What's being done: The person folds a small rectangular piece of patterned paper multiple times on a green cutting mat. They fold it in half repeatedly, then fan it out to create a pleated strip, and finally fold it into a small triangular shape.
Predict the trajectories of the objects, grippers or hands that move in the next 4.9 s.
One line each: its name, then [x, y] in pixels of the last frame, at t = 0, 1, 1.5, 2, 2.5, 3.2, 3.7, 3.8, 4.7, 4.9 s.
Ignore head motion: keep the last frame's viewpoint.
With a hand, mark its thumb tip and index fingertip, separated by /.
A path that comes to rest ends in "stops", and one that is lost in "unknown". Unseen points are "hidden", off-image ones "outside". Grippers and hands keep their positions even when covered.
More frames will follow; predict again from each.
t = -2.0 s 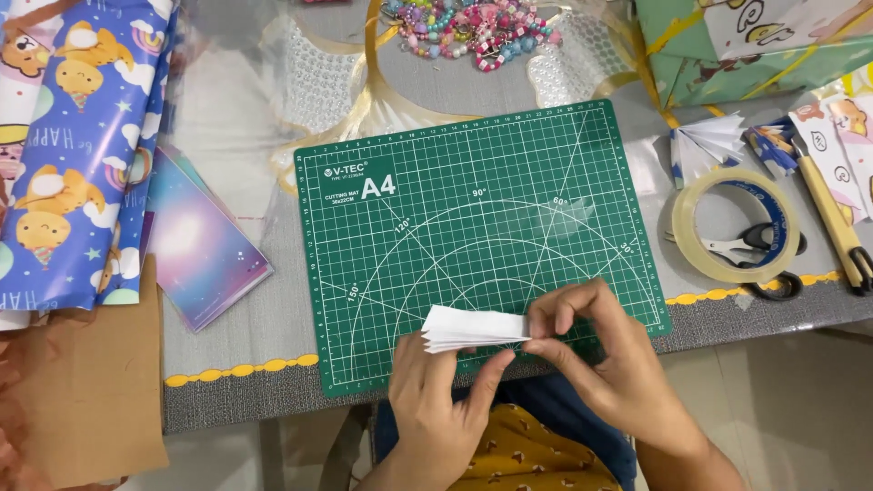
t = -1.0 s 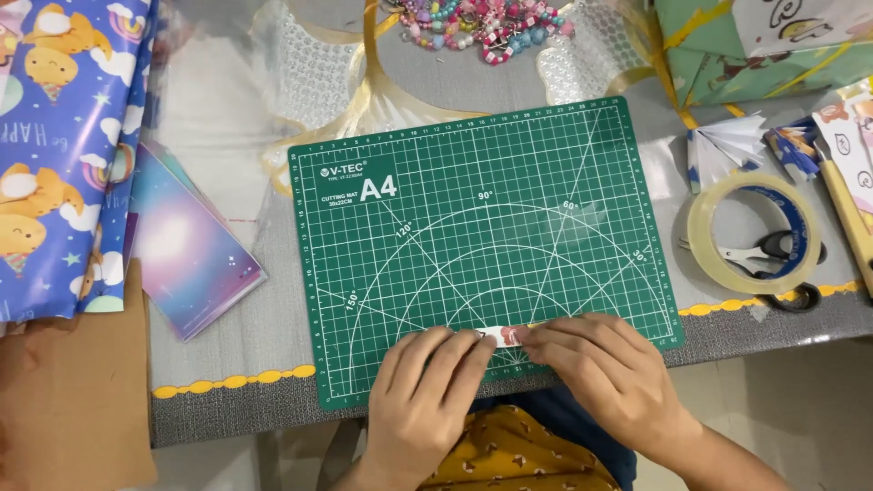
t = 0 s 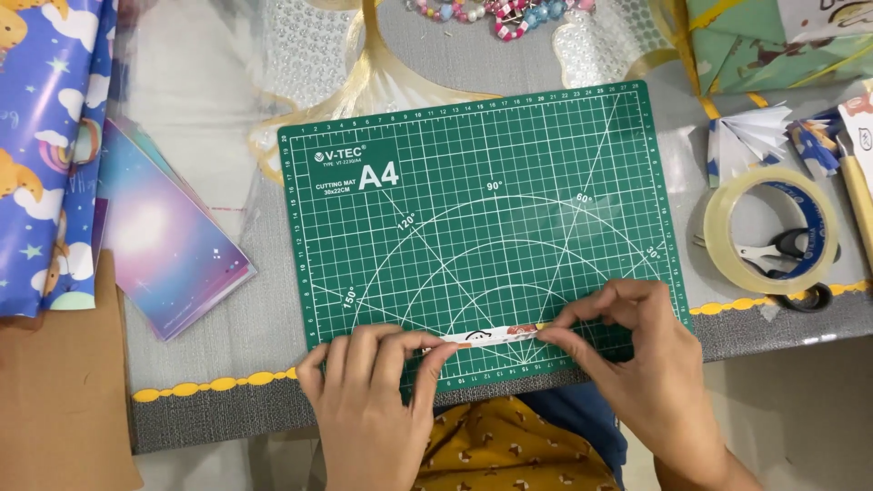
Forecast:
pleated white patterned paper: [486, 336] [482, 338] [486, 337] [478, 347] [560, 357] [517, 329] [503, 331] [505, 331] [495, 333] [495, 331]
left hand: [455, 348]/[433, 349] [436, 339]/[422, 328] [430, 344]/[420, 341] [415, 361]/[378, 329] [551, 378]/[538, 352] [507, 342]/[512, 330] [476, 336]/[469, 330] [475, 336]/[470, 327] [471, 331]/[430, 344] [471, 330]/[428, 344]
right hand: [549, 338]/[601, 304] [552, 366]/[545, 376] [608, 361]/[582, 352] [500, 354]/[511, 341] [561, 358]/[602, 356] [549, 351]/[545, 337] [543, 340]/[578, 321] [547, 339]/[577, 319] [551, 328]/[588, 289] [545, 331]/[569, 285]

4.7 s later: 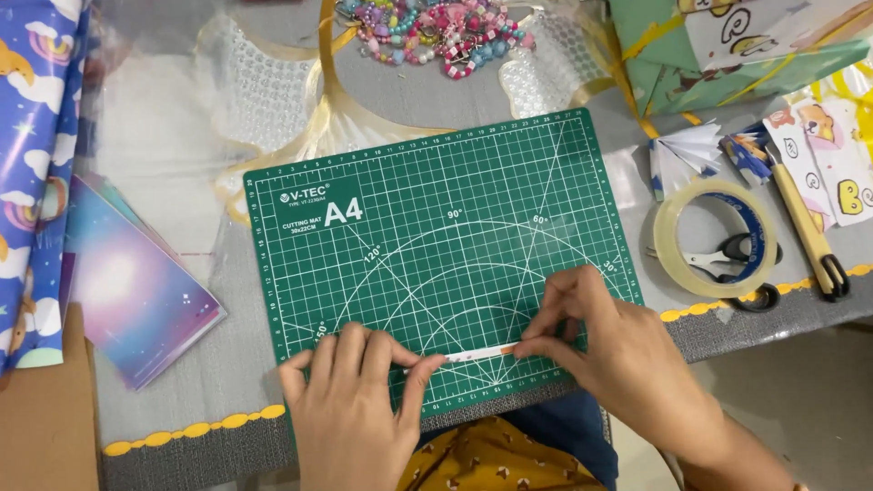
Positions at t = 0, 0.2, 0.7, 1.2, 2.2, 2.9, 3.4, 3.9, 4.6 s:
pleated white patterned paper: [467, 356] [467, 354] [460, 350] [468, 353] [478, 362] [502, 427] [502, 430] [509, 431] [517, 367]
left hand: [442, 355]/[404, 372] [443, 355]/[403, 371] [427, 380]/[443, 344] [407, 385]/[425, 354] [457, 373]/[445, 355] [475, 454]/[485, 450] [524, 450]/[527, 440] [527, 444]/[530, 441] [545, 402]/[554, 378]
right hand: [521, 347]/[551, 307] [516, 350]/[533, 304] [549, 354]/[496, 361] [534, 368]/[502, 348] [484, 375]/[496, 350] [547, 437]/[555, 436] [546, 449]/[559, 452] [551, 454]/[580, 464] [541, 449]/[535, 440]

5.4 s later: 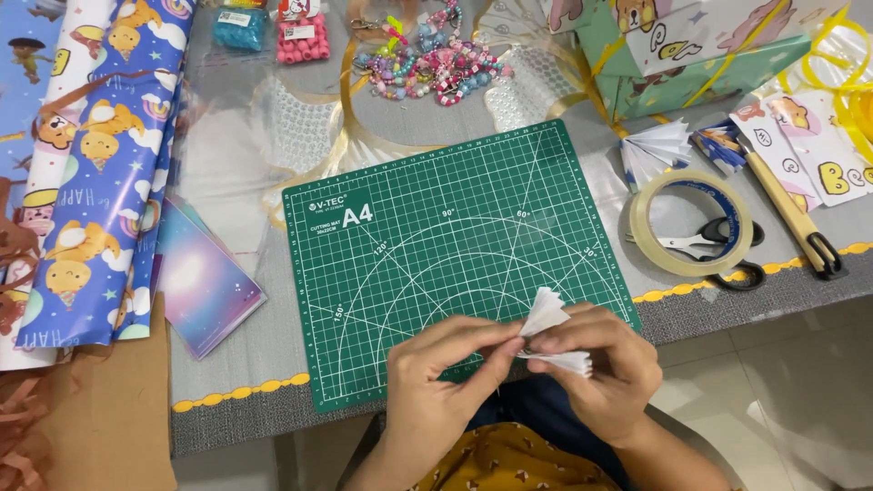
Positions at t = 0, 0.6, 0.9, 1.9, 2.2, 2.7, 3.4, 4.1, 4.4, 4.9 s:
pleated white patterned paper: [546, 334] [550, 317] [546, 321] [516, 334] [510, 327] [494, 324] [483, 330] [489, 315] [482, 322] [482, 320]
left hand: [517, 347]/[523, 325] [524, 343]/[524, 310] [511, 339]/[515, 312] [486, 341]/[477, 329] [477, 331]/[474, 322] [479, 331]/[472, 320] [471, 335]/[470, 331] [473, 318]/[478, 315] [457, 311]/[469, 320] [476, 341]/[476, 313]
right hand: [529, 360]/[547, 345] [532, 336]/[559, 327] [540, 337]/[556, 304] [519, 347]/[530, 319] [507, 335]/[509, 316] [507, 329]/[510, 317] [496, 311]/[487, 321] [500, 300]/[503, 304] [491, 321]/[487, 311] [502, 311]/[495, 311]

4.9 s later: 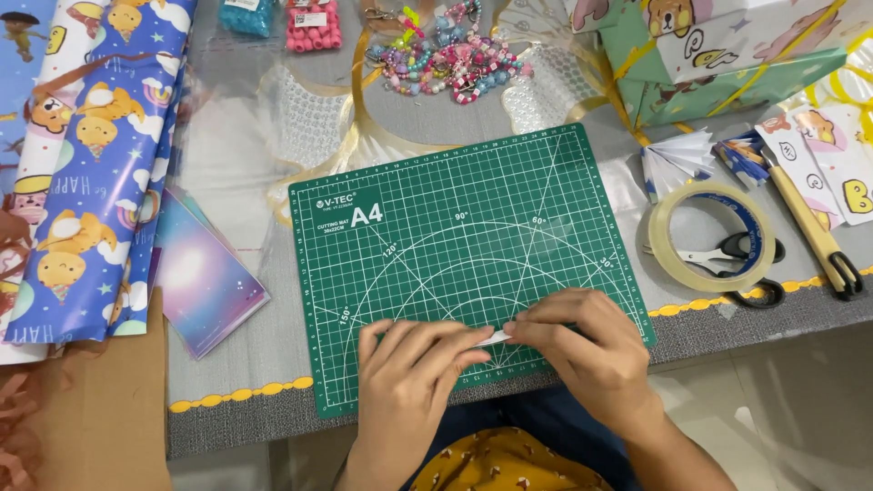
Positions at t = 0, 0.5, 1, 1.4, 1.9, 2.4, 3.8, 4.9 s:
pleated white patterned paper: [496, 336] [505, 327] [495, 344] [498, 374] [501, 327] [518, 314] [494, 326] [503, 330]
left hand: [488, 355]/[490, 327] [490, 343]/[488, 319] [495, 343]/[490, 330] [495, 364]/[503, 352] [484, 337]/[465, 304] [511, 342]/[505, 317] [508, 344]/[517, 325] [497, 332]/[502, 324]
right hand: [517, 327]/[510, 327] [529, 344]/[527, 294] [515, 354]/[525, 311] [526, 351]/[522, 325] [540, 322]/[558, 303] [528, 316]/[536, 295] [525, 339]/[541, 312] [527, 340]/[536, 306]

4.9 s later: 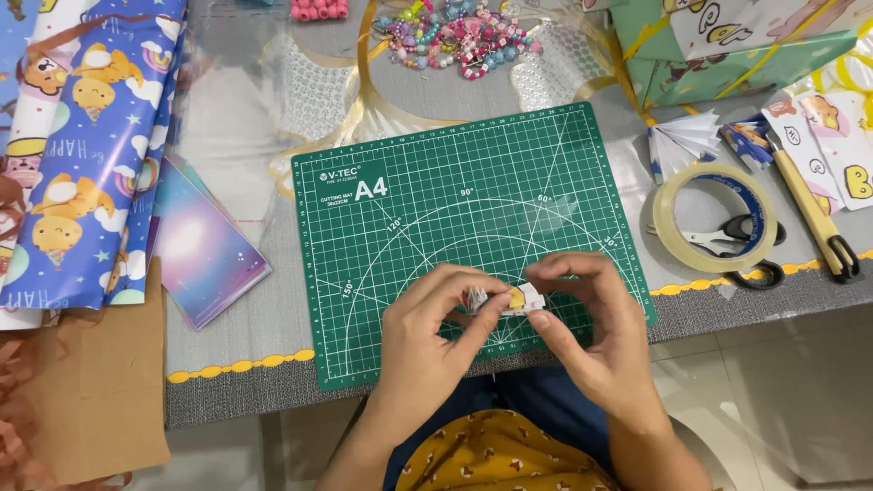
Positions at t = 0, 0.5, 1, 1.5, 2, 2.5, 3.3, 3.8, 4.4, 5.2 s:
pleated white patterned paper: [510, 299] [511, 298] [521, 295] [524, 302] [523, 305] [527, 306] [528, 310] [519, 304] [532, 305] [514, 313]
left hand: [505, 300]/[509, 293] [492, 305]/[492, 289] [512, 305]/[505, 288] [521, 320]/[511, 295] [519, 312]/[522, 295] [520, 319]/[529, 292] [522, 310]/[534, 289] [509, 319]/[521, 294] [511, 317]/[522, 296] [511, 362]/[512, 340]
right hand: [534, 309]/[544, 276] [536, 290]/[547, 267] [532, 299]/[541, 282] [537, 305]/[546, 281] [534, 313]/[549, 309] [546, 304]/[551, 304] [544, 310]/[562, 293] [540, 310]/[540, 302] [552, 301]/[547, 288] [543, 300]/[542, 286]

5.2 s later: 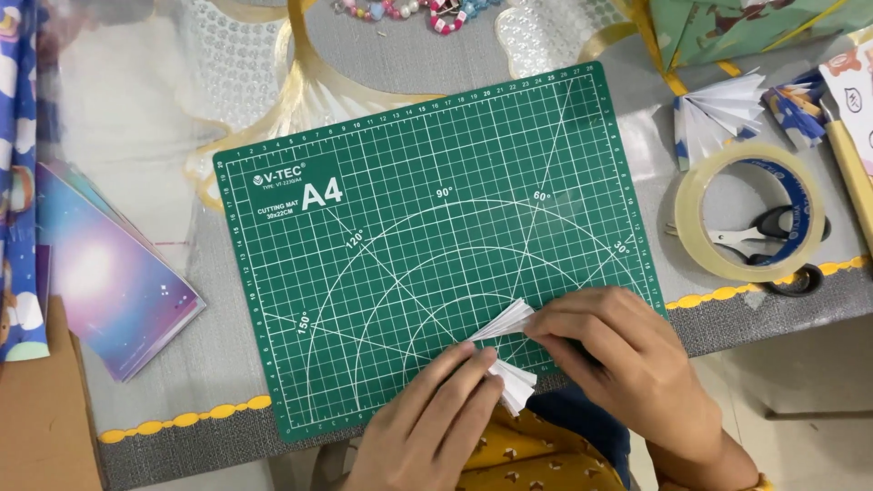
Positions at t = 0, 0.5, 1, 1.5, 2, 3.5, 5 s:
pleated white patterned paper: [502, 349] [494, 344] [492, 329] [502, 328] stops
left hand: [500, 405]/[500, 381] [493, 393]/[503, 377] [491, 394]/[502, 376] [502, 345]/[494, 335] [504, 329]/[498, 325] [503, 381]/[503, 367] [510, 374]/[514, 347]
right hand: [537, 334]/[535, 320] [531, 341]/[521, 324] [553, 335]/[528, 338] [525, 328]/[522, 303] [534, 324]/[530, 306] [529, 346]/[538, 332] [532, 353]/[540, 333]

